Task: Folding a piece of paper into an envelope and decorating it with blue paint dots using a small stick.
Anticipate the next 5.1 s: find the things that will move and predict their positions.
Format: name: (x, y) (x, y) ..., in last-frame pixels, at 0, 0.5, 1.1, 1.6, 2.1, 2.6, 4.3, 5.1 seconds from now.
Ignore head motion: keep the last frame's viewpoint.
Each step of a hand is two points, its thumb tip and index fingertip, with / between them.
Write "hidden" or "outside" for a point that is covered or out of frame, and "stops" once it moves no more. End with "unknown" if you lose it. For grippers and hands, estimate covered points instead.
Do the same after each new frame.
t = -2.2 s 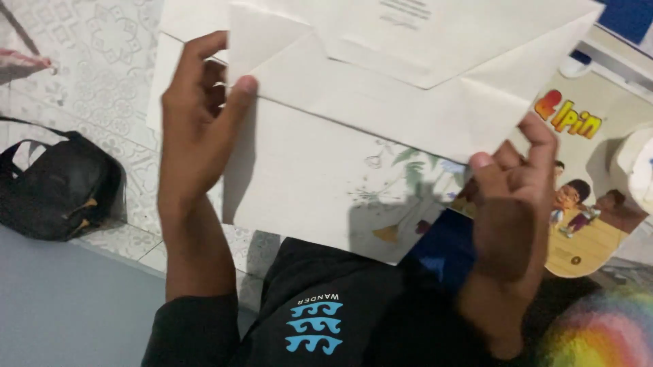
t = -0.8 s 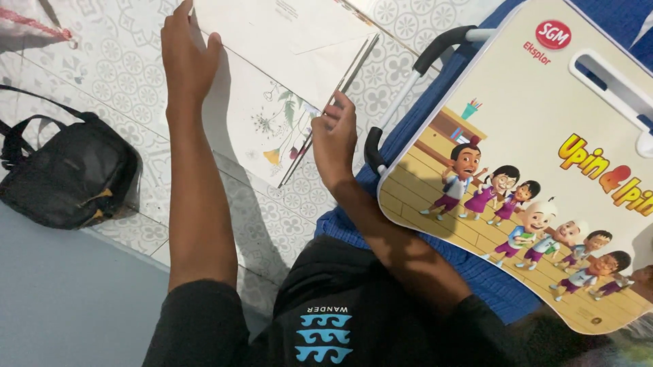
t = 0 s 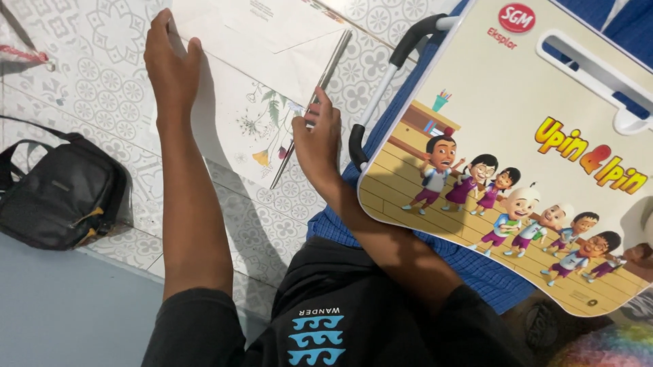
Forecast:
white floral paper bag: (257, 77) (323, 138) stops
white floral paper bag: hidden hidden outside outside outside outside outside (612, 224)
left hand: (194, 44)/(168, 13) (259, 101)/(250, 82) outside outside outside outside outside/(638, 310) (476, 285)/(458, 216)
right hand: (299, 122)/(317, 90) (310, 221)/(306, 192) outside outside outside outside outside outside

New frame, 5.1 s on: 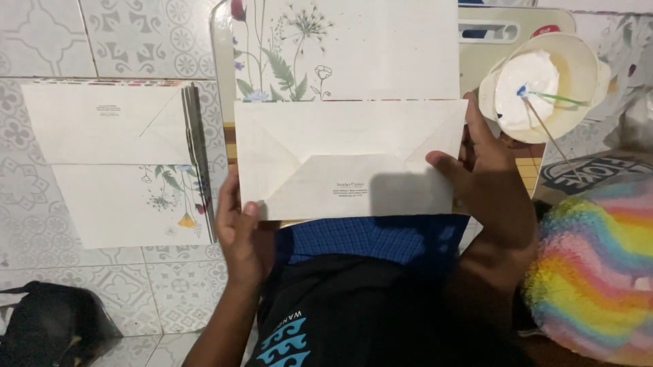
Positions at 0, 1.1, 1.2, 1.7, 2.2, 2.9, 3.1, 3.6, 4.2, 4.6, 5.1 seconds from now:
white floral paper bag: (349, 107) (352, 115) (351, 116) (355, 125) (354, 127) (349, 112) (348, 111) (347, 105) stops
thin wooden stick with blue tip: (546, 131) (546, 131) (546, 131) (546, 131) (546, 131) (546, 131) (546, 131) (546, 131) (554, 127) (563, 120) (576, 103)
left hand: (259, 208)/(243, 164) (279, 178)/(255, 145) (280, 176)/(253, 131) (312, 153)/(308, 110) (310, 94)/(303, 73) (314, 97)/(310, 73) (323, 113)/(335, 72) (354, 125)/(347, 64) (352, 128)/(345, 70) stops
right hand: (432, 159)/(469, 96) (410, 198)/(413, 183) (410, 210)/(413, 201) (414, 246)/(410, 247) (401, 254)/(406, 252) (375, 176)/(394, 113) (365, 173)/(390, 115) (559, 152)/(604, 134) (577, 146)/(595, 135) (557, 115)/(579, 104) (583, 92)/(601, 87)

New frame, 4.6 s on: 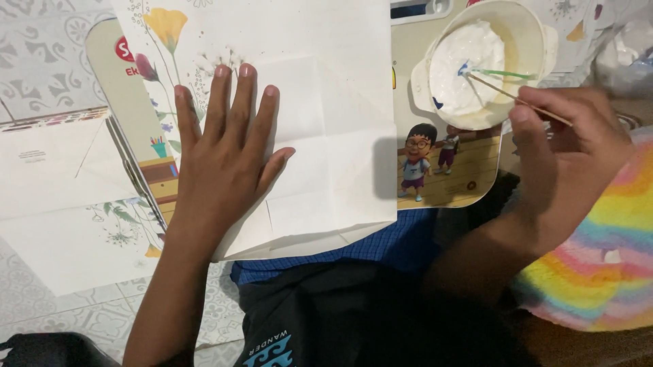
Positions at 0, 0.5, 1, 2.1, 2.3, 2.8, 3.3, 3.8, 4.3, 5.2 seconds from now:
thin wooden stick with blue tip: (520, 100) (531, 78) (542, 78) (525, 79) (538, 79) (541, 57) (539, 60) (398, 106) (389, 97) (403, 106)
right hand: (506, 103)/(528, 88) (531, 75)/(547, 68) (542, 71)/(561, 66) (521, 73)/(528, 67) (531, 74)/(539, 66) (574, 72)/(573, 56) (568, 107)/(563, 91) (413, 104)/(430, 100) (391, 100)/(405, 93) (383, 101)/(393, 94)

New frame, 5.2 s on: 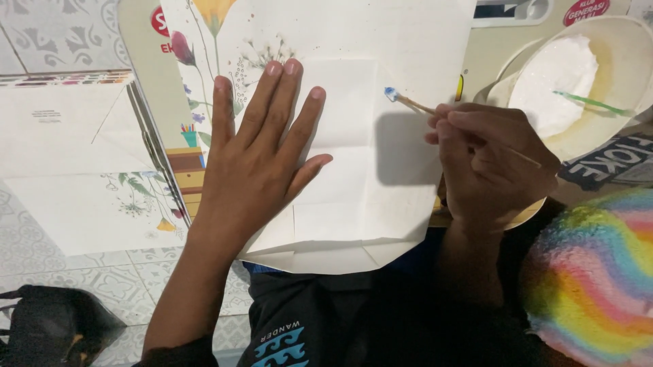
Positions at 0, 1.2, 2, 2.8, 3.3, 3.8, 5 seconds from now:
thin wooden stick with blue tip: (465, 129) (459, 129) (471, 136) (475, 132) (486, 135) (473, 136) (484, 149)
right hand: (442, 118)/(459, 116) (436, 116)/(445, 123) (447, 128)/(457, 130) (446, 123)/(461, 122) (452, 129)/(476, 120) (446, 126)/(466, 125) (456, 136)/(474, 136)

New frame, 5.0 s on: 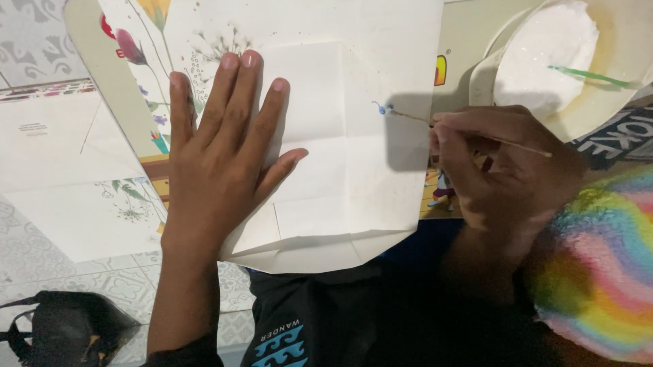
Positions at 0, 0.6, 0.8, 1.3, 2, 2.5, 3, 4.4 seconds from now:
thin wooden stick with blue tip: (467, 133) (465, 133) (454, 124) (471, 140) (453, 139) (462, 140) (464, 140) (469, 142)
right hand: (437, 119)/(455, 118) (433, 119)/(452, 122) (421, 123)/(439, 113) (433, 133)/(452, 131) (425, 144)/(440, 132) (436, 145)/(449, 129) (439, 139)/(451, 134) (451, 146)/(460, 135)

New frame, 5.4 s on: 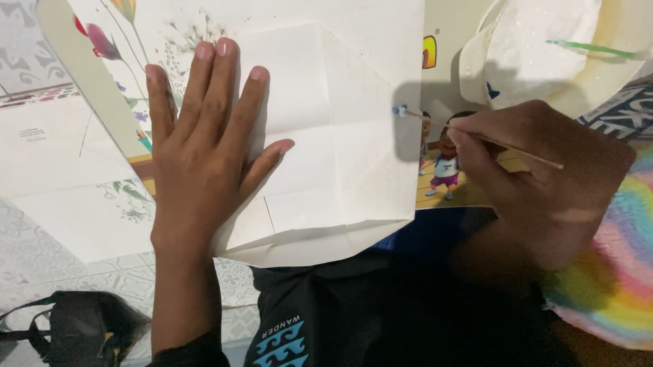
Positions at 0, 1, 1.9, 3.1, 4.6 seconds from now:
thin wooden stick with blue tip: (480, 138) (481, 137) (446, 122) (431, 117) (407, 99)
right hand: (449, 137)/(463, 128) (447, 129)/(465, 125) (417, 117)/(429, 123) (405, 109)/(411, 119) (386, 89)/(391, 87)

